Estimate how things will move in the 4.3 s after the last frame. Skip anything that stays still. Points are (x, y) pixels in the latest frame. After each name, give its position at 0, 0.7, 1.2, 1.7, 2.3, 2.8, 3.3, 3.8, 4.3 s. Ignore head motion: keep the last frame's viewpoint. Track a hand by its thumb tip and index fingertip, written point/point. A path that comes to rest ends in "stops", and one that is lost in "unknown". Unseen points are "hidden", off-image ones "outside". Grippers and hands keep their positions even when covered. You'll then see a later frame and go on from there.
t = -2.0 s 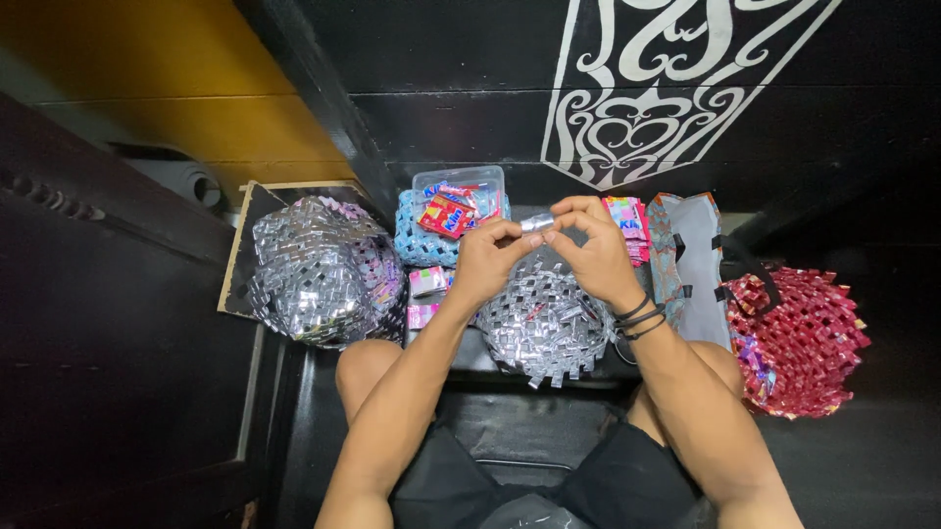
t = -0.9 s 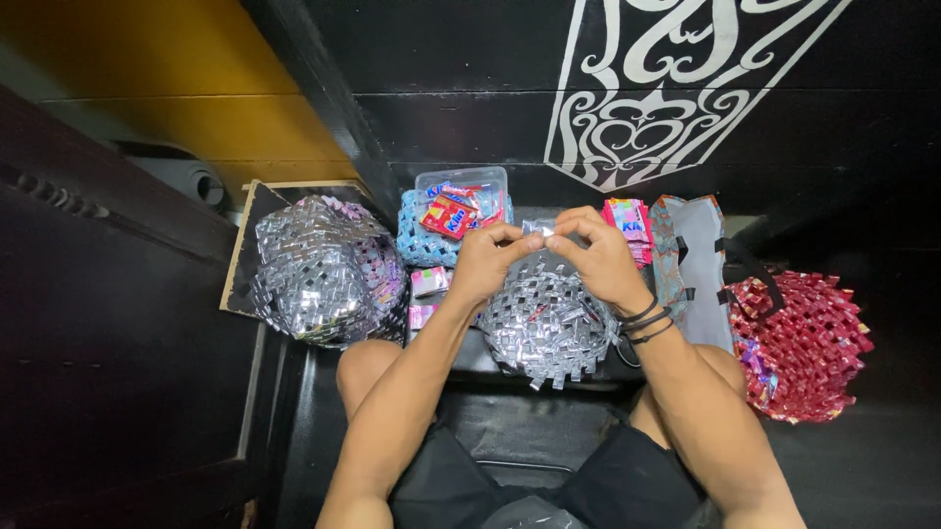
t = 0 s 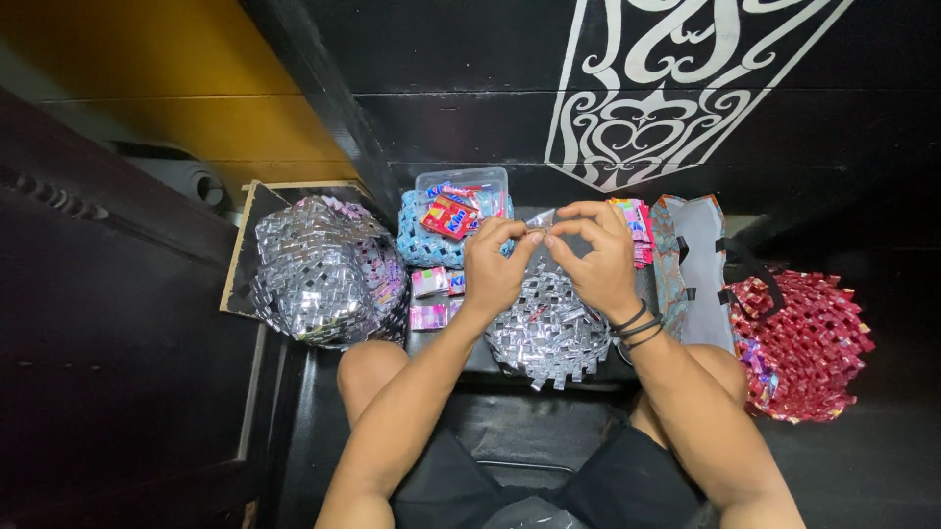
small silver foil wrapper: (540, 220) (546, 221) (541, 217) (539, 226) (540, 236) (538, 251) (531, 223) (531, 218) (551, 223)
left hand: (539, 235)/(532, 236) (546, 240)/(543, 235) (545, 236)/(540, 236) (542, 244)/(539, 242) (543, 253)/(537, 251) (538, 266)/(536, 262) (533, 239)/(530, 230) (537, 234)/(528, 221) (547, 243)/(536, 236)
right hand: (545, 236)/(551, 233) (562, 226)/(563, 225) (553, 230)/(557, 228) (550, 238)/(554, 235) (548, 250)/(555, 244) (544, 266)/(554, 258) (544, 245)/(542, 237) (542, 238)/(546, 231) (557, 231)/(563, 229)

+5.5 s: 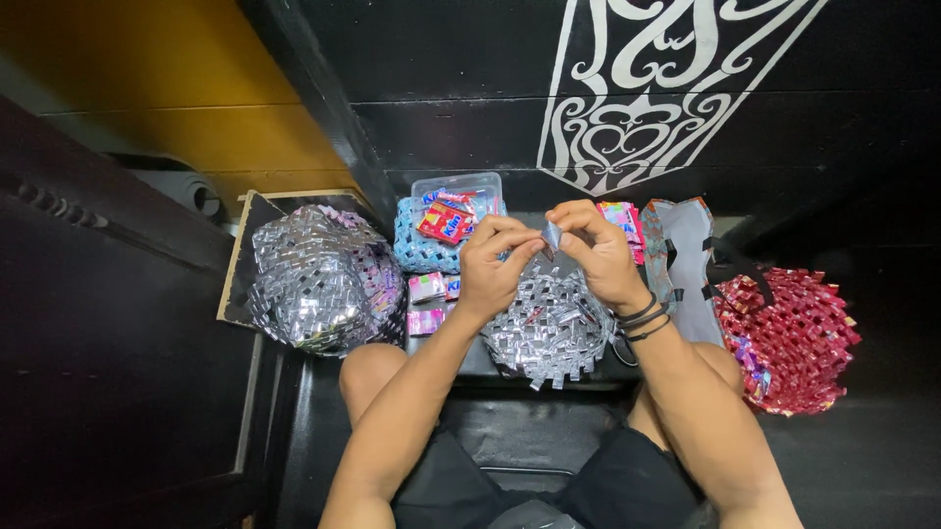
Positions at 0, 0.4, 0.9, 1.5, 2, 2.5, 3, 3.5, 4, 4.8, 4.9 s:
small silver foil wrapper: (550, 237) (545, 288) (539, 252) (539, 242) (541, 236) (536, 234) (538, 231) (533, 233) (529, 237) (532, 240) (536, 240)
left hand: (541, 240)/(541, 232) (537, 275)/(535, 286) (538, 261)/(539, 239) (534, 246)/(537, 234) (530, 237)/(529, 225) (538, 243)/(531, 223) (530, 234)/(524, 223) (531, 236)/(529, 223) (542, 246)/(534, 225) stops
right hand: (557, 234)/(557, 233) (562, 280)/(562, 286) (548, 261)/(553, 253) (549, 246)/(550, 239) (548, 241)/(550, 218) (548, 238)/(550, 218) (547, 240)/(549, 224) (547, 238)/(546, 226) (545, 238)/(544, 224) (545, 241)/(544, 233) (549, 239)/(547, 233)

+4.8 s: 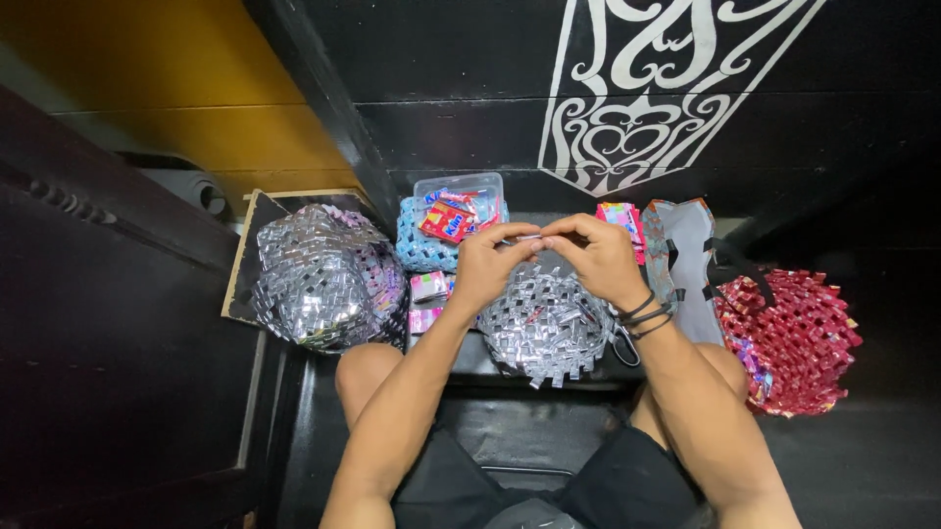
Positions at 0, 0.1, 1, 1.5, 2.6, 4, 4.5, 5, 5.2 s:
left hand: (542, 244)/(539, 223) (538, 242)/(536, 226) (534, 239)/(532, 223) (532, 240)/(529, 231) (534, 241)/(533, 238) (534, 244)/(532, 239) (522, 235)/(520, 230) (533, 239)/(525, 224) (529, 241)/(526, 233)

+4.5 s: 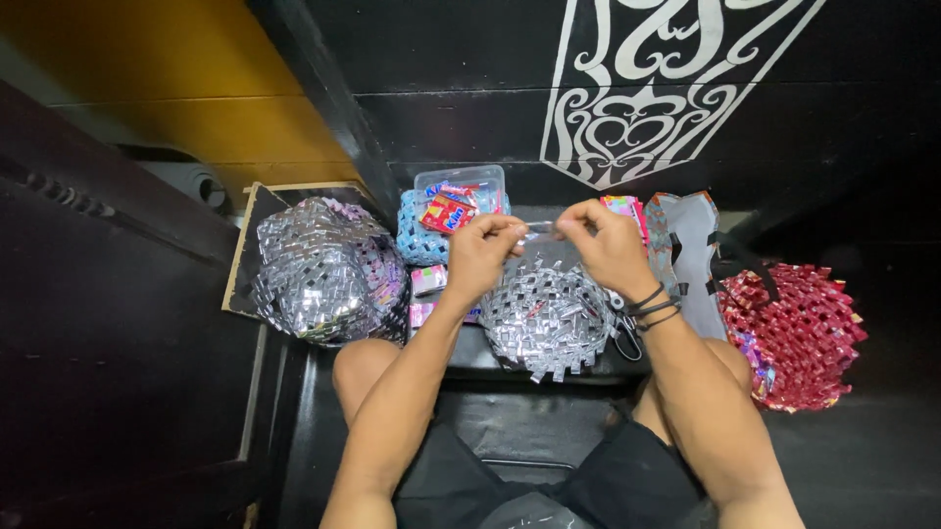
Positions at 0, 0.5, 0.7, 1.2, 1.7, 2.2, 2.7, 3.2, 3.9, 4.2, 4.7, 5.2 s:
small silver foil wrapper: (540, 228) (537, 225) (536, 227) (539, 224) (536, 221) (535, 230) (544, 220) (546, 222) (537, 255) (538, 266) (543, 266) (546, 267)
left hand: (523, 229)/(521, 224) (533, 234)/(526, 218) (529, 235)/(527, 227) (525, 229)/(528, 231) (521, 224)/(515, 208) (531, 234)/(527, 228) (539, 241)/(537, 215) (542, 241)/(540, 215) (530, 254)/(539, 236) (527, 250)/(526, 237) (535, 251)/(527, 240) (541, 264)/(544, 261)
right hand: (558, 222)/(558, 223) (550, 228)/(549, 229) (550, 226)/(548, 227) (560, 210)/(560, 229) (551, 221)/(551, 220) (544, 228)/(547, 228) (556, 214)/(554, 216) (562, 210)/(560, 216) (543, 251)/(544, 251) (546, 259)/(553, 269) stops

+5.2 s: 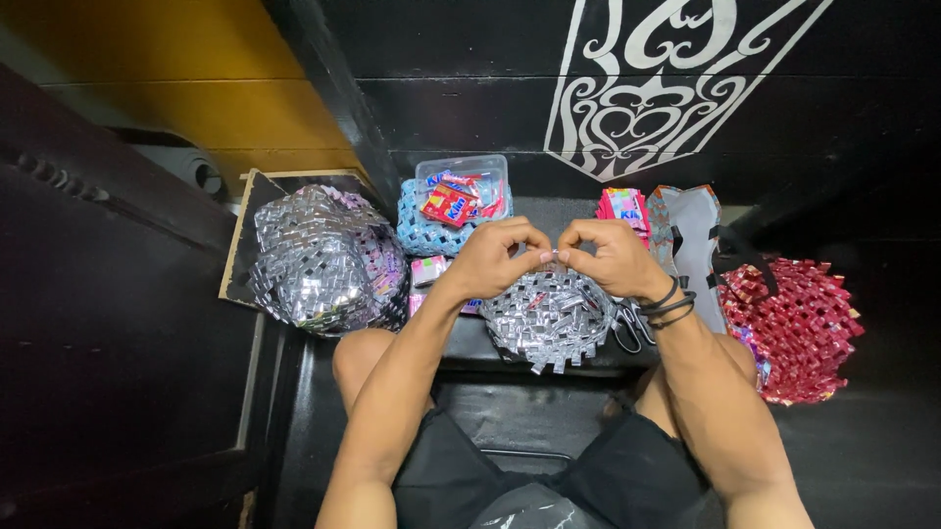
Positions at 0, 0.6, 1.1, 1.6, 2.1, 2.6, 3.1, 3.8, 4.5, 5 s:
small silver foil wrapper: (553, 257) (555, 260) (550, 258) (553, 257) (549, 259) (552, 266) (551, 260) (544, 227) (545, 226) (551, 223)
left hand: (549, 255)/(551, 251) (553, 255)/(550, 258) (546, 256)/(542, 260) (551, 255)/(550, 242) (544, 260)/(547, 238) (548, 262)/(545, 266) (543, 260)/(543, 259) (544, 244)/(533, 237) (543, 231)/(543, 218) (547, 236)/(546, 227)
right hand: (556, 254)/(564, 259) (556, 254)/(563, 260) (555, 259)/(562, 264) (553, 251)/(563, 258) (553, 254)/(558, 260) (556, 258)/(566, 266) (557, 253)/(566, 259) (549, 231)/(553, 214) (552, 227)/(558, 215) (563, 218)/(563, 210)

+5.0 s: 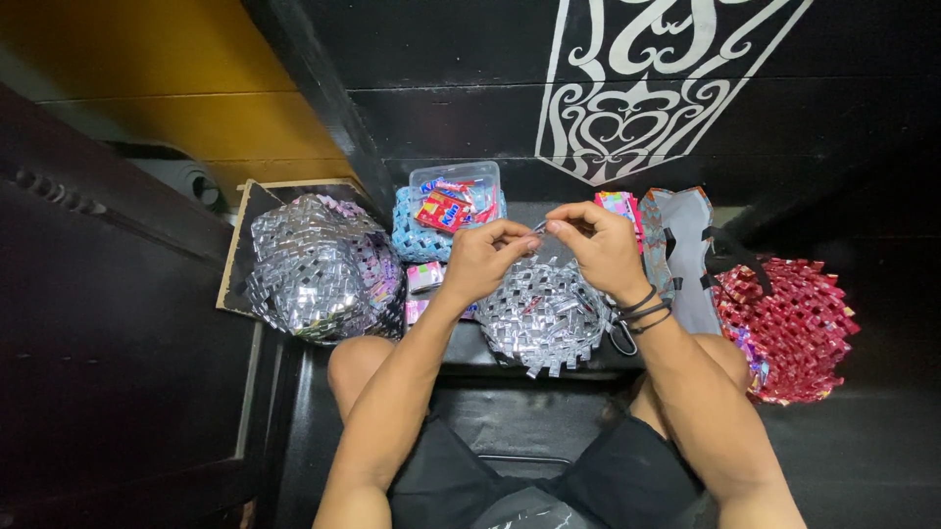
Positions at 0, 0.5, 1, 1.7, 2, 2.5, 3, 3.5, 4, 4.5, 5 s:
left hand: (536, 241)/(535, 232) (525, 227)/(527, 218) (532, 228)/(523, 217) (538, 237)/(532, 207) (535, 228)/(535, 215) (534, 232)/(531, 224) (535, 232)/(535, 228) (529, 227)/(534, 226) (536, 231)/(537, 231) (541, 239)/(541, 231) (538, 224)/(535, 217)

